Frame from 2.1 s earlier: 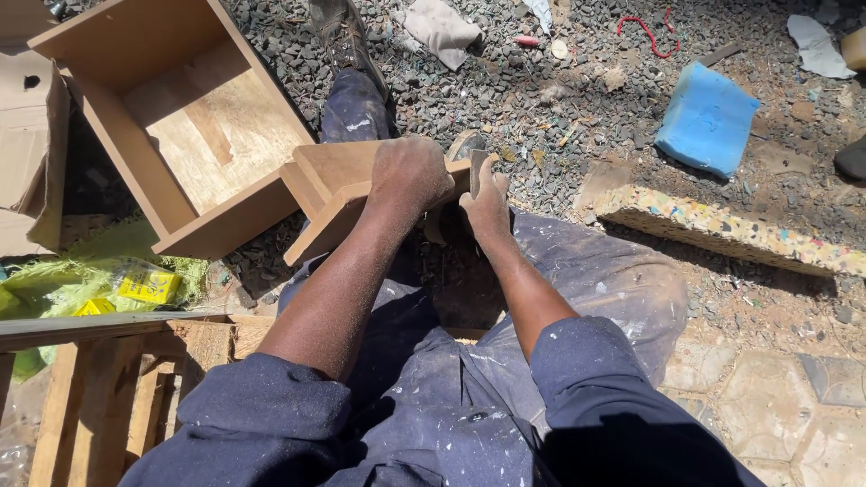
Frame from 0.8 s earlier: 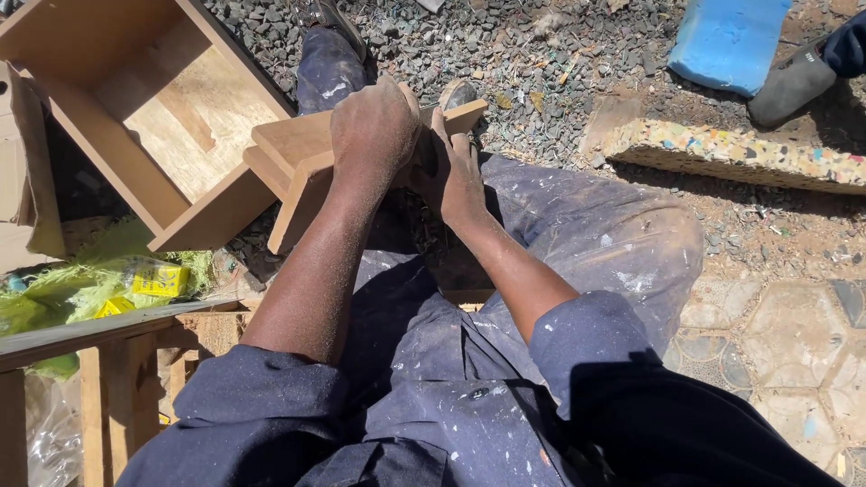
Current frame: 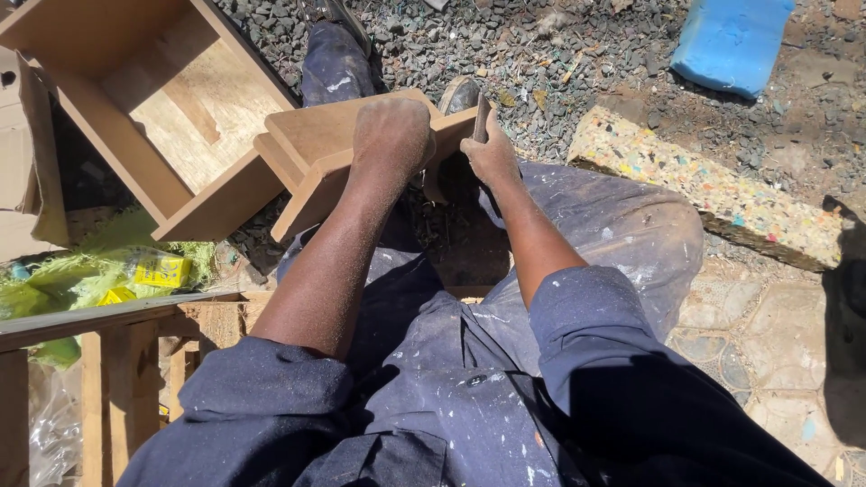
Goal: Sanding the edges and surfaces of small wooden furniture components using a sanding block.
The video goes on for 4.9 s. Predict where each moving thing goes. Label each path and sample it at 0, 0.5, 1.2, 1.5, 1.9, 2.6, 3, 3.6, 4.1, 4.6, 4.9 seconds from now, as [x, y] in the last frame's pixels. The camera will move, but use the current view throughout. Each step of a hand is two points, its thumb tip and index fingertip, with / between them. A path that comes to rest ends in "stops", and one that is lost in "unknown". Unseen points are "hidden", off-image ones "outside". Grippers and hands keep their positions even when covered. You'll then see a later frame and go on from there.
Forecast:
flat gray-brown sanding block: [482, 116] [444, 145] [464, 125] [460, 126] [456, 128] [453, 118] [469, 124] [477, 116] [495, 102] [474, 120] [505, 113]
left hand: [410, 129]/[407, 136] [415, 124]/[414, 129] [415, 137]/[421, 145] [416, 148]/[422, 139] [417, 153]/[418, 135] [416, 140]/[417, 128] [411, 146]/[415, 147] [418, 148]/[419, 150] [420, 143]/[420, 154] [424, 151]/[426, 141] [424, 141]/[428, 145]
right hand: [468, 148]/[496, 112] [455, 174]/[453, 126] [482, 140]/[465, 114] [478, 141]/[446, 125] [477, 138]/[453, 124] [468, 141]/[458, 101] [483, 148]/[478, 110] [479, 147]/[489, 106] [499, 123]/[499, 96] [485, 134]/[469, 109] [511, 133]/[508, 116]

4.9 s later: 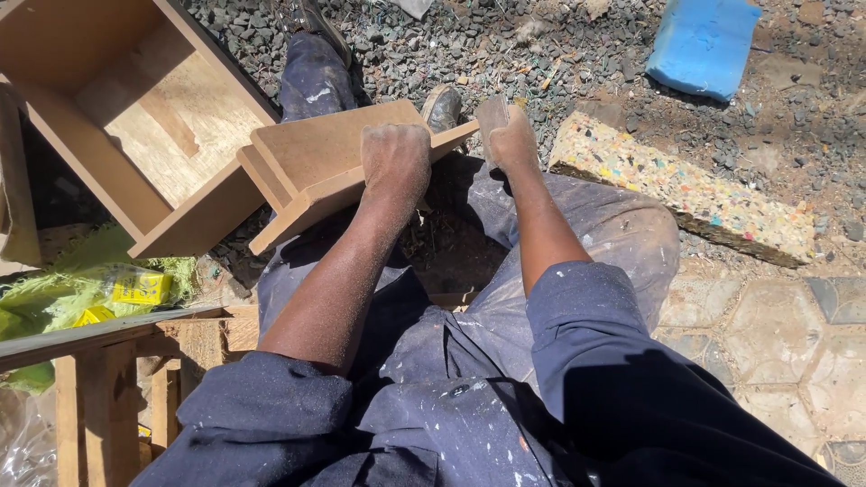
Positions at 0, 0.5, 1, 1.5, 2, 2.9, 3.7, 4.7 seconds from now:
flat gray-brown sanding block: [492, 116] [463, 128] [450, 133] [453, 131] [466, 124] [438, 146] [489, 141] [472, 147]
right hand: [500, 136]/[496, 119] [459, 154]/[469, 109] [445, 148]/[454, 112] [454, 159]/[456, 118] [480, 138]/[471, 112] [453, 152]/[432, 142] [488, 170]/[484, 146] [472, 172]/[471, 153]

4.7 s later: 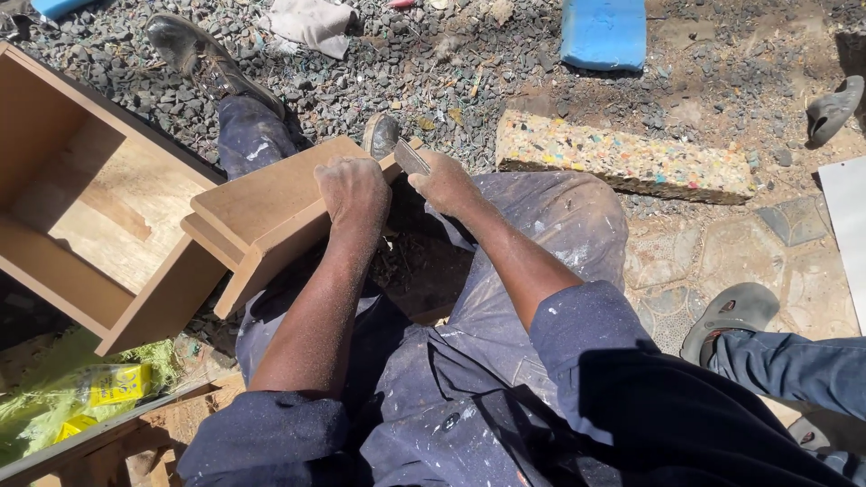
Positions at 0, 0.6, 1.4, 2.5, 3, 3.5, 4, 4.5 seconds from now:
flat gray-brown sanding block: [410, 158] [409, 168] [423, 154] [415, 164] [428, 151] [435, 143] stops
right hand: [415, 183]/[411, 165] [412, 193]/[414, 179] [424, 158]/[438, 118] [413, 174]/[431, 131] [435, 155]/[445, 110] [439, 147]/[453, 107] [439, 149]/[453, 113] [443, 149]/[460, 116]

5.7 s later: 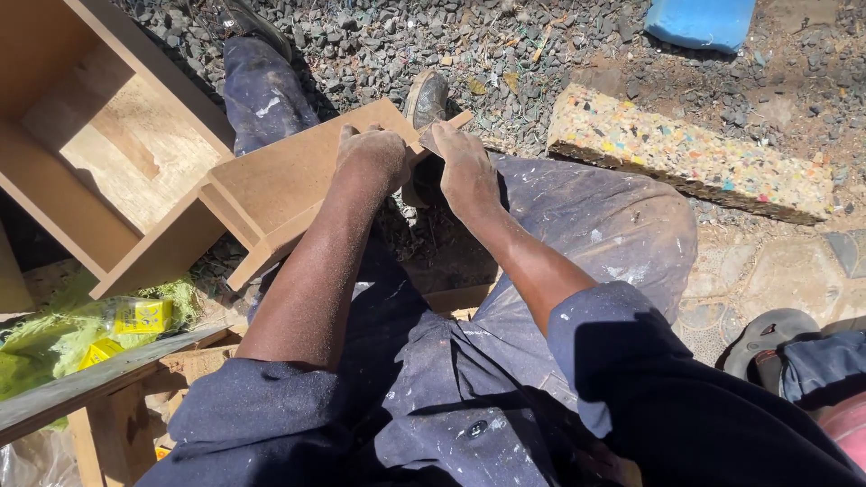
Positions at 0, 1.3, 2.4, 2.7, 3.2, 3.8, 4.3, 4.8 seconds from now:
small wooden drawer: [300, 183] [326, 195] [292, 187] [290, 188] [290, 197] [292, 211] [299, 203] [307, 196]
flat gray-brown sanding block: [430, 138] [449, 144] [408, 146] [423, 137] [485, 127] [457, 155] [443, 161] [463, 145]
left hand: [397, 167]/[397, 160] [412, 187]/[405, 168] [377, 173]/[380, 170] [372, 174]/[376, 175] [380, 194]/[380, 185] [390, 186]/[382, 188] [389, 180]/[386, 182] [398, 178]/[393, 179]
right hand: [446, 157]/[434, 127] [462, 155]/[456, 158] [428, 173]/[415, 123] [438, 164]/[430, 118] [485, 122]/[495, 127] [448, 145]/[465, 140] [431, 147]/[449, 138] [446, 129]/[464, 128]

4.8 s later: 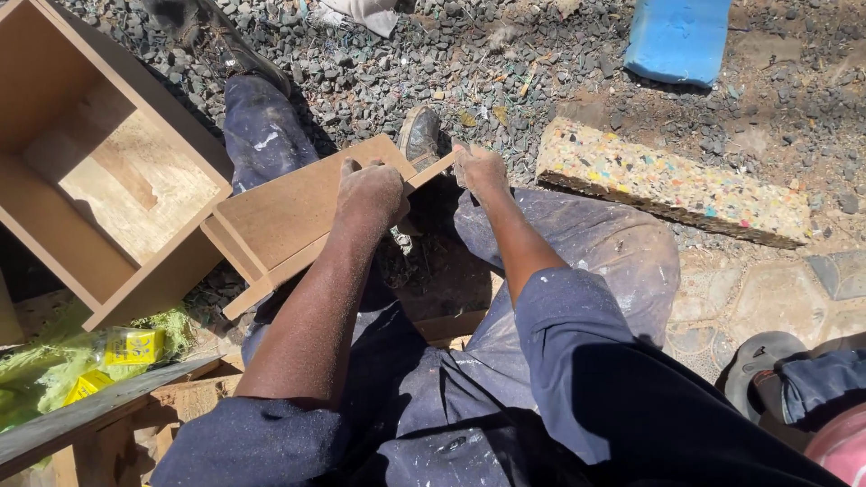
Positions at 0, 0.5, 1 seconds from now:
flat gray-brown sanding block: [459, 165] [464, 173] [450, 185]
right hand: [443, 150]/[460, 148] [452, 160]/[461, 163] [440, 186]/[450, 180]

